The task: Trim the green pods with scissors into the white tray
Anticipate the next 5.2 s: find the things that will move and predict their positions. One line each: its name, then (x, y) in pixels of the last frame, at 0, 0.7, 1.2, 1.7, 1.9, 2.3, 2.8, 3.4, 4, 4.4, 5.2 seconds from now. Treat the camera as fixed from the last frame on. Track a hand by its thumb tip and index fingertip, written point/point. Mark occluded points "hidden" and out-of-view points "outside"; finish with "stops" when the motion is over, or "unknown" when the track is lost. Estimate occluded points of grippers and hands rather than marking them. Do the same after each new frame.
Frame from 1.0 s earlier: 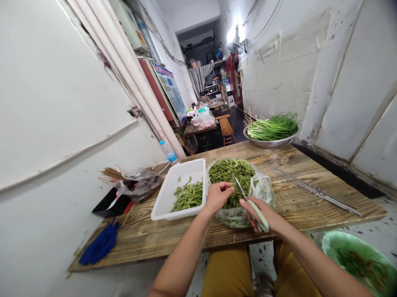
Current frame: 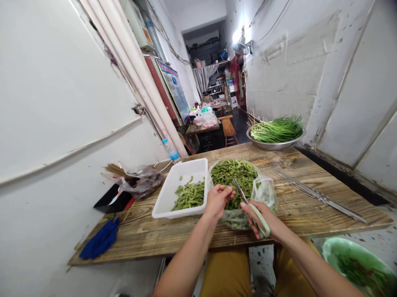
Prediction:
green bean pod: hidden hidden (230, 187) (231, 192) (233, 196) (230, 188) (232, 192) (231, 194) hidden hidden hidden
green bean pod: hidden hidden hidden hidden hidden hidden hidden hidden hidden (226, 170) (227, 191)
left hand: (230, 186)/(225, 189) (224, 168)/(226, 169) (234, 188)/(232, 196) (235, 189)/(235, 197) (237, 193)/(236, 199) (233, 187)/(233, 190) (234, 189)/(229, 187) (232, 191)/(230, 189) (209, 174)/(210, 176) (229, 170)/(229, 170) (228, 185)/(226, 187)
right hand: (238, 203)/(246, 214) (247, 198)/(243, 208) (237, 210)/(243, 214) (235, 212)/(243, 219) (240, 207)/(242, 216) (241, 206)/(247, 215) (242, 203)/(241, 211) (238, 204)/(244, 213) (243, 201)/(239, 210) (246, 201)/(243, 210) (235, 207)/(241, 215)

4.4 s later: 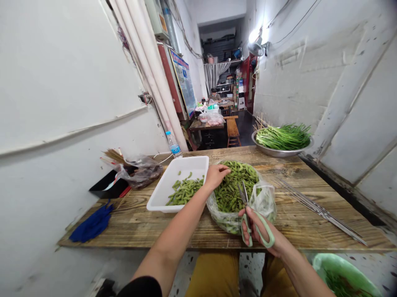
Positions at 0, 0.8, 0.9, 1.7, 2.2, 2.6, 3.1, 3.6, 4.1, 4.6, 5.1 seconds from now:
green bean pod: (228, 171) (227, 193) (226, 192) (231, 199) hidden hidden hidden hidden hidden hidden hidden
green bean pod: hidden hidden hidden hidden hidden hidden (229, 189) (229, 199) (229, 196) (226, 194) (225, 200)
left hand: (231, 171)/(231, 172) (229, 187)/(226, 189) (228, 186)/(224, 188) (235, 196)/(232, 197) (200, 180)/(202, 178) unknown
right hand: (246, 206)/(240, 215) (234, 211)/(238, 220) (237, 211)/(241, 220) (236, 215)/(241, 222) (242, 208)/(240, 217) (241, 207)/(239, 216) (239, 211)/(244, 219) (236, 223)/(242, 224) (238, 219)/(243, 226) (237, 220)/(242, 221) (234, 220)/(236, 220)

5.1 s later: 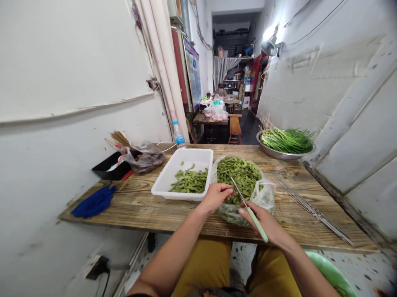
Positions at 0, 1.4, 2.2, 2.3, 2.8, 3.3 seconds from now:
left hand: (236, 191)/(236, 192) (241, 186)/(241, 189) (236, 181)/(232, 178) (238, 183)/(235, 180) (241, 186)/(238, 186) (209, 170)/(211, 168)
right hand: (239, 210)/(240, 211) (247, 202)/(249, 213) (247, 201)/(245, 210) (246, 202)/(245, 211) (243, 203)/(245, 212) (249, 197)/(241, 205)

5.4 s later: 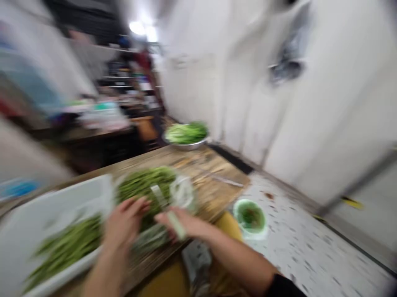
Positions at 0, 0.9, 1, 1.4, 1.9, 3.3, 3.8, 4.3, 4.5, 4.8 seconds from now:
scissors with pale green handles: (169, 214) (162, 215) (164, 214) (168, 214) (161, 218) (164, 217) (160, 221) (156, 222) (156, 221) (166, 213)
green bean pod: hidden hidden hidden hidden (139, 210) (137, 209) (137, 215) (134, 217) (135, 216) hidden
left hand: (166, 191)/(167, 193) (82, 217)/(81, 209) (93, 205)/(98, 197) (135, 176)/(138, 176) (140, 205)/(135, 207) (139, 207)/(139, 204) (140, 210)/(143, 210) (137, 213)/(140, 214) (138, 211)/(142, 213) (98, 217)/(102, 214)
right hand: (152, 222)/(163, 229) (153, 214)/(156, 223) (159, 207)/(156, 220) (163, 207)/(160, 219) (149, 219)/(155, 227) (153, 220)/(158, 225) (147, 232)/(153, 230) (146, 235)/(151, 230) (144, 233)/(154, 231) (158, 207)/(158, 219)

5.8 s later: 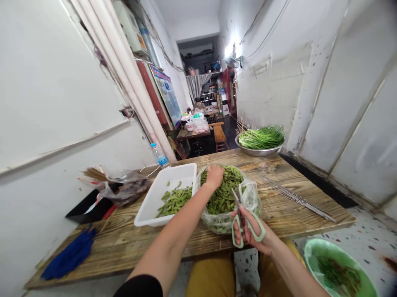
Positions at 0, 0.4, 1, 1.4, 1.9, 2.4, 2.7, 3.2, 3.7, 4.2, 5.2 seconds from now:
scissors with pale green handles: (242, 217) (235, 210) (233, 213) (230, 214) (234, 213) (239, 213) (237, 211) (229, 213) (228, 213) (237, 210) (237, 214)
green bean pod: hidden (224, 193) (214, 196) (215, 198) hidden hidden hidden hidden hidden hidden hidden
green bean pod: hidden hidden hidden hidden hidden hidden (221, 191) (211, 191) (214, 200) hidden hidden
left hand: (222, 173)/(225, 175) (225, 193)/(224, 197) (218, 193)/(216, 194) (218, 195)/(216, 196) (186, 188)/(184, 180) (222, 175)/(223, 175) (224, 191)/(223, 189) (214, 192)/(212, 192) (216, 194)/(210, 199) (190, 189)/(190, 184) (220, 188)/(222, 187)
right hand: (238, 204)/(233, 214) (228, 204)/(229, 214) (226, 208)/(227, 218) (219, 216)/(226, 223) (229, 205)/(225, 215) (236, 203)/(231, 212) (228, 205)/(231, 216) (217, 213)/(225, 220) (220, 210)/(225, 220) (234, 202)/(228, 211) (232, 206)/(229, 215)

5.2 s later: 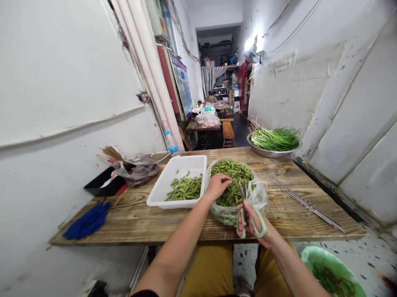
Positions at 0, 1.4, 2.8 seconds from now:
green bean pod: (228, 181) (224, 190) hidden
left hand: (230, 182)/(232, 182) (228, 183)/(225, 185) (231, 193)/(232, 193)
right hand: (243, 200)/(239, 208) (236, 203)/(233, 212) (242, 204)/(240, 213)

